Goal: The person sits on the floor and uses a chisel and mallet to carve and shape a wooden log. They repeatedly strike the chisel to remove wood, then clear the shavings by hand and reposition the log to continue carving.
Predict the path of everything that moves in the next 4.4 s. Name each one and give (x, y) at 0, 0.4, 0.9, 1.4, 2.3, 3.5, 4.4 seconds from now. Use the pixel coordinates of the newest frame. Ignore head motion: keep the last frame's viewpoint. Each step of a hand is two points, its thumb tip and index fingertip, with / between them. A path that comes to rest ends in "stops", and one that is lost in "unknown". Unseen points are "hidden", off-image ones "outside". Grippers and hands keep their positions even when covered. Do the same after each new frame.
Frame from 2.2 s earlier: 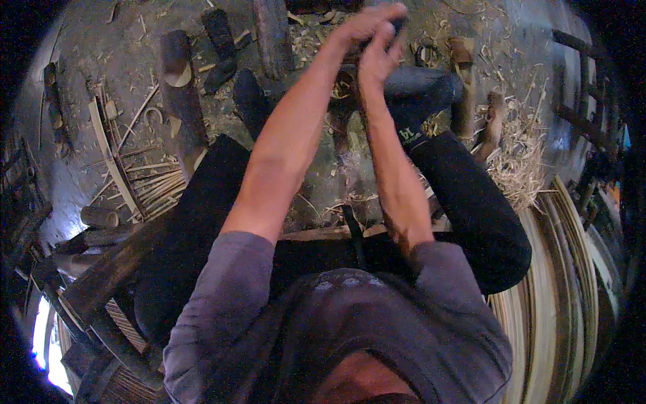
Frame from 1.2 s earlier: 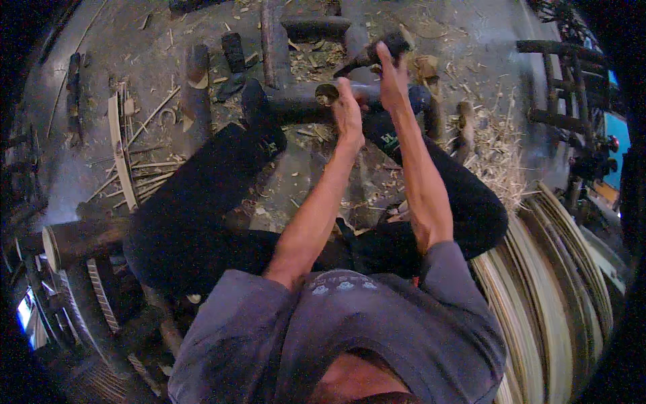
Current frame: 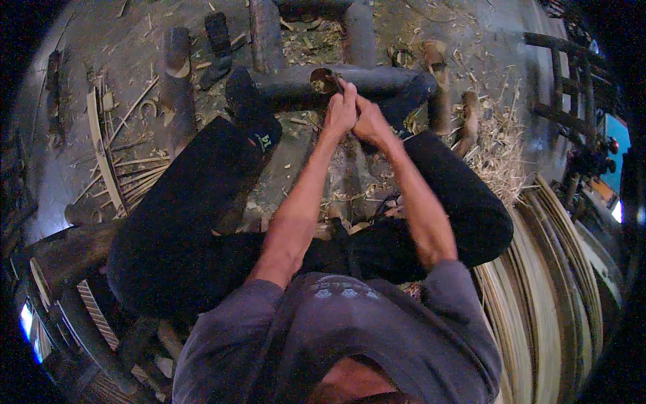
curved carving knife with thick dark handle: (353, 106) (349, 117) (337, 121) (371, 90) (317, 114) (295, 114) (337, 123)
left hand: (352, 83)/(347, 96) (370, 96)/(349, 101) (362, 98)/(343, 108) (359, 65)/(360, 84) (330, 90)/(314, 96) (318, 80)/(304, 92) (338, 87)/(320, 97)
right hand: (345, 110)/(346, 87) (344, 110)/(344, 99) (335, 108)/(336, 103) (360, 96)/(356, 83) (302, 109)/(306, 96) (286, 97)/(304, 76) (320, 107)/(321, 86)

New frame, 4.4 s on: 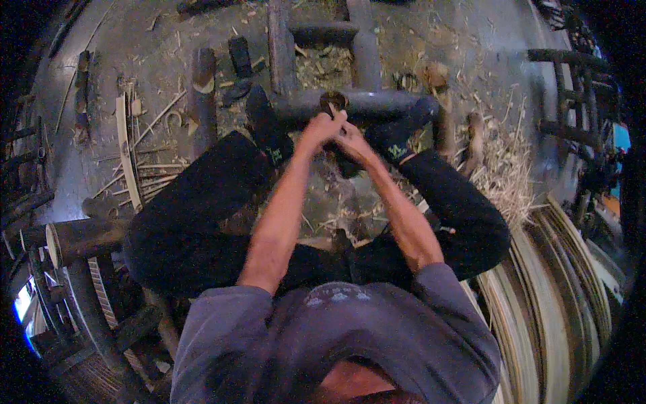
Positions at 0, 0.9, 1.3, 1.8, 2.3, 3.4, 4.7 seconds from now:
curved carving knife with thick dark handle: (342, 144) (404, 89) (355, 53) (313, 71) (349, 74) (319, 64) (361, 74)
left hand: (342, 110)/(327, 120) (299, 55)/(301, 60) (293, 35)/(307, 36) (284, 34)/(298, 36) (365, 49)/(368, 49) (324, 24)/(328, 23) (378, 37)/(378, 40)
right hand: (325, 129)/(326, 110) (415, 110)/(428, 73) (354, 18)/(336, 33) (295, 41)/(302, 45) (363, 52)/(358, 48) (327, 35)/(333, 38) (371, 51)/(366, 50)

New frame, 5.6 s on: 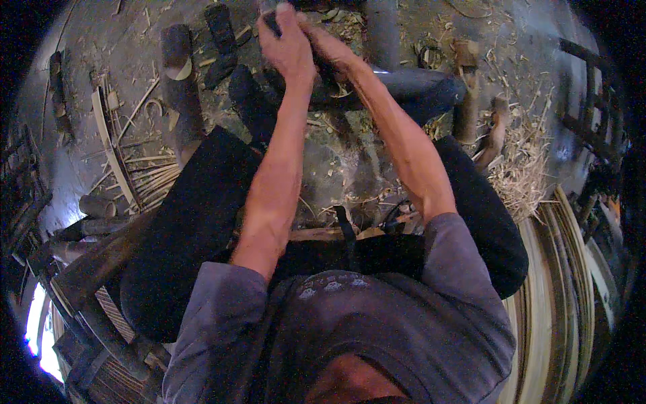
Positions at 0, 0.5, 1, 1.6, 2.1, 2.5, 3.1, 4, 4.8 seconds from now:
curved carving knife with thick dark handle: (308, 48) (333, 34) (376, 50) (369, 34) (359, 128) (335, 132) (365, 113) (389, 85) (328, 125)
left hand: (283, 11)/(271, 12) outside (411, 28)/(408, 25) (287, 34)/(305, 45) (383, 121)/(360, 96) (362, 104)/(348, 104) (372, 79)/(371, 97) (371, 60)/(373, 73) (346, 88)/(329, 94)
right hand: (298, 21)/(284, 24) (329, 5)/(340, 3) (397, 36)/(392, 30) (352, 39)/(373, 12) (347, 126)/(382, 99) (327, 119)/(354, 96) (359, 113)/(368, 88) (384, 96)/(376, 74) (325, 113)/(324, 92)

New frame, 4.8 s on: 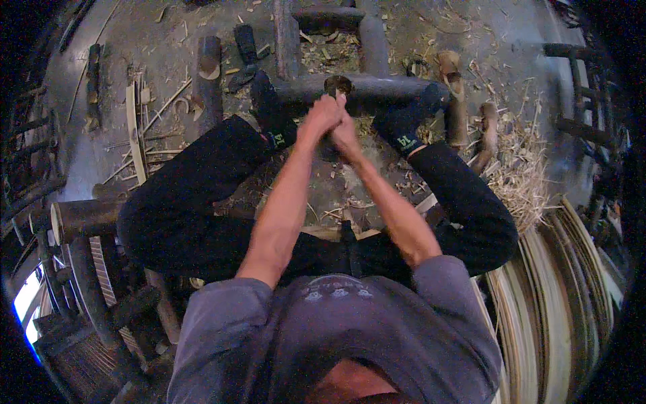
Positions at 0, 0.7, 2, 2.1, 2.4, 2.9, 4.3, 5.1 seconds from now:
curved carving knife with thick dark handle: (331, 129) (307, 112) (339, 164) stops
left hand: (346, 98)/(333, 107) (329, 54)/(315, 49) (319, 115)/(316, 74) (323, 114)/(320, 72) (316, 110)/(311, 72) (319, 89)/(315, 81) (298, 86)/(273, 79) (272, 78)/(262, 91)
right hand: (328, 118)/(328, 102) (310, 81)/(309, 74) (337, 99)/(337, 95) (340, 98)/(340, 93) (360, 55)/(358, 52) (374, 113)/(374, 108) (372, 127)/(374, 126) (365, 129)/(365, 130)

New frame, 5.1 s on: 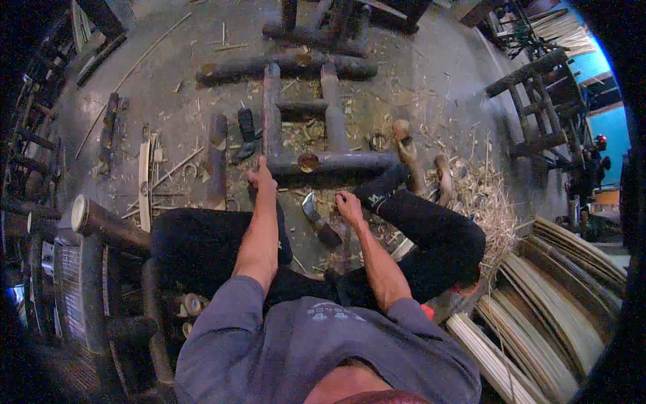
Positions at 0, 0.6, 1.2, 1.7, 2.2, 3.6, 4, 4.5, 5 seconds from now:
dark bamboo furniture frame: (302, 107) (302, 108) (296, 107) (295, 110) (306, 102) (283, 128) (293, 77) (307, 88) (282, 62)
club-shaped wooden mallet: (444, 179) (444, 179) (444, 179) (444, 179) (444, 179) (436, 182) (465, 126) (422, 112) (343, 192)
left hand: (262, 155)/(253, 168) (297, 159)/(279, 146) (303, 179)/(293, 150) (262, 137)/(254, 139) (302, 94)/(291, 92) (308, 80)/(293, 66) (345, 31)/(330, 10) (382, 46)/(374, 27) (325, 17)/(319, 11)
right hand: (339, 194)/(339, 196) (333, 204)/(334, 201) (329, 204)/(330, 201) (342, 188)/(341, 186) (362, 161)/(372, 149) (421, 190)/(437, 194) (443, 133)/(446, 132) (406, 124)/(422, 114) (335, 211)/(348, 187)

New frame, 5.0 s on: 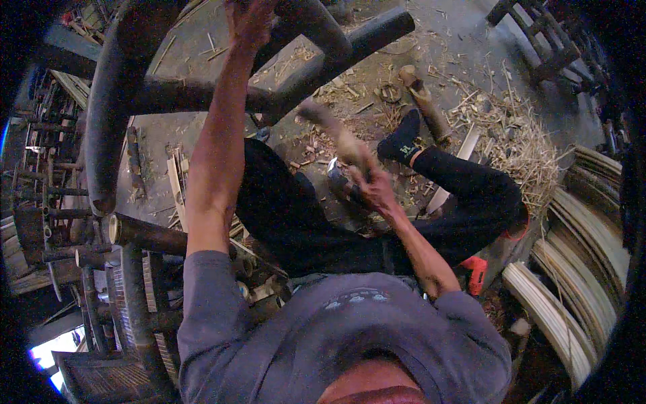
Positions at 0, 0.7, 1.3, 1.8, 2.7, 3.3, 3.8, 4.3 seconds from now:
dark bamboo furniture frame: (264, 48) (302, 50) (300, 39) (307, 52) (307, 47) (313, 46) (307, 43) (309, 56)
club-shaped wooden mallet: (345, 143) (301, 138) (380, 125) (394, 41) (292, 142) (299, 140) (403, 93) (405, 63)
left hand: outside outside outside (347, 3)/outside outside outside outside (350, 10)/outside
right hand: (354, 169)/(362, 143) (296, 143)/(308, 122) (383, 157)/(398, 137) (397, 66)/(411, 54) (297, 162)/(292, 136) (306, 157)/(309, 134) (400, 127)/(415, 109) (406, 80)/(419, 71)

